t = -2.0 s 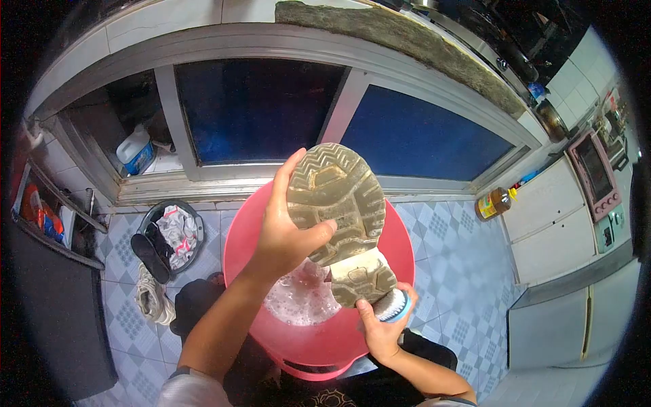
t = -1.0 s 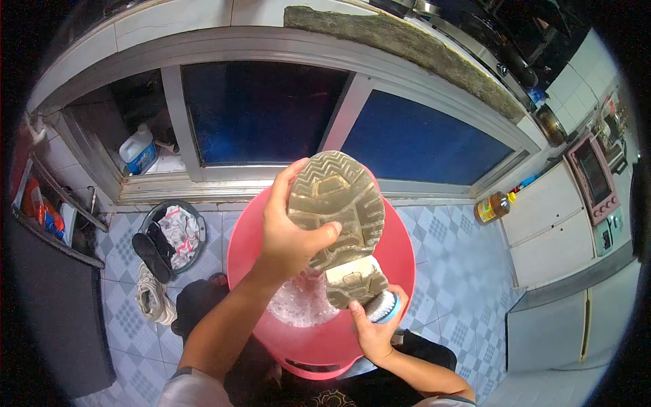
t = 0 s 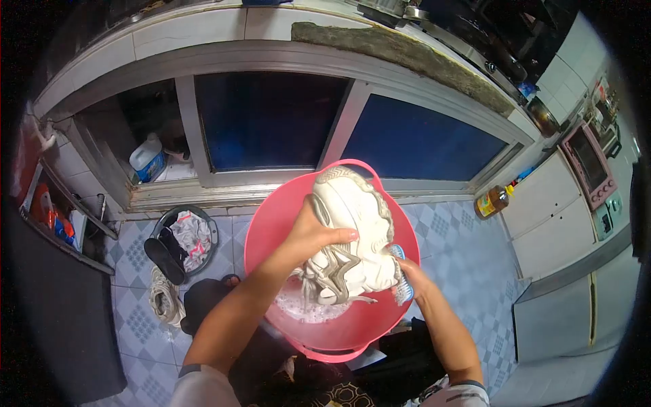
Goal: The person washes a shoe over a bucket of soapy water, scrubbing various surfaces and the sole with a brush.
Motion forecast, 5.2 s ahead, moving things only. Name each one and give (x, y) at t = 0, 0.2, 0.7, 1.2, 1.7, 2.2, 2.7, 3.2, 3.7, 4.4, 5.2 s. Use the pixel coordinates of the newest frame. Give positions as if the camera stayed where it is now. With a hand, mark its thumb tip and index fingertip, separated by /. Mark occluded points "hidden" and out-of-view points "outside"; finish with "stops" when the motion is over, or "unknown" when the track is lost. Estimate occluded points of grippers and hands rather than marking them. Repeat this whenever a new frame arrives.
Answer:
white sneaker with olive sole: (351, 236) (345, 238) (342, 254) (331, 228) (364, 232) (357, 262) (351, 266) (333, 247) (330, 248) (332, 253) (336, 248)
blue scrub brush with white bristles: (401, 274) (399, 267) (369, 203) (401, 237) (417, 247) (404, 244) (386, 229) (369, 230) (343, 260) (372, 234) (363, 254)
left hand: (357, 231)/(342, 188) (346, 228)/(335, 194) (348, 237)/(329, 205) (330, 215)/(314, 193) (301, 214)/(334, 206) (325, 266)/(320, 253) (320, 274)/(315, 264) (326, 267)/(317, 250) (318, 274)/(304, 250) (320, 272)/(309, 250) (324, 270)/(311, 244)
right hand: (390, 254)/(381, 263) (386, 246)/(385, 250) (350, 209)/(372, 191) (385, 234)/(403, 228) (413, 230)/(398, 227) (391, 231)/(385, 227) (370, 225)/(376, 210) (353, 240)/(370, 215) (345, 258)/(359, 229) (364, 241)/(374, 217) (356, 259)/(367, 235)

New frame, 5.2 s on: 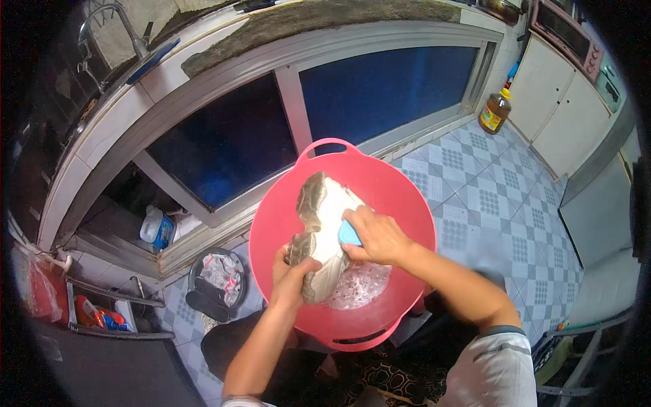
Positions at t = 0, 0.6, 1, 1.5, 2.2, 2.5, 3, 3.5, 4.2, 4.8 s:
white sneaker with olive sole: (324, 237) (320, 238) (324, 241) (351, 254) (354, 245) (351, 242) (332, 240) (322, 230) (334, 259) (338, 267)
blue scrub brush with white bristles: (352, 233) (348, 223) (350, 234) (351, 184) (393, 206) (393, 205) (369, 200) (368, 189) (346, 233) (338, 223)
left hand: (319, 264)/(302, 243) (316, 265)/(302, 242) (316, 267)/(307, 247) (329, 274)/(323, 259) (336, 292)/(309, 244) (332, 285)/(301, 249) (314, 249)/(322, 242) (288, 235)/(326, 226) (335, 277)/(324, 260) (322, 292)/(319, 266)
right hand: (346, 241)/(349, 212) (347, 238)/(346, 209) (348, 230)/(355, 203) (339, 203)/(352, 174) (363, 197)/(364, 201) (378, 196)/(367, 203) (350, 213)/(344, 181) (343, 204)/(342, 173) (336, 245)/(345, 228) (333, 230)/(343, 215)

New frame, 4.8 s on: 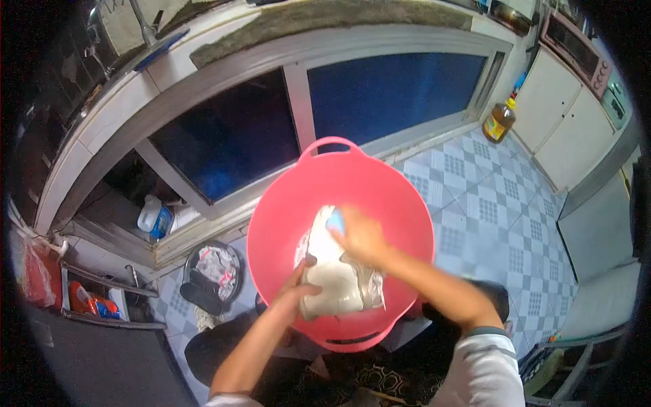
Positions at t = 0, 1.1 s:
white sneaker with olive sole: (336, 267) (142, 309)
blue scrub brush with white bristles: (338, 223) (384, 253)
left hand: (319, 291)/(316, 264) (136, 333)/(142, 313)
right hand: (332, 230)/(344, 215) (362, 235)/(371, 237)

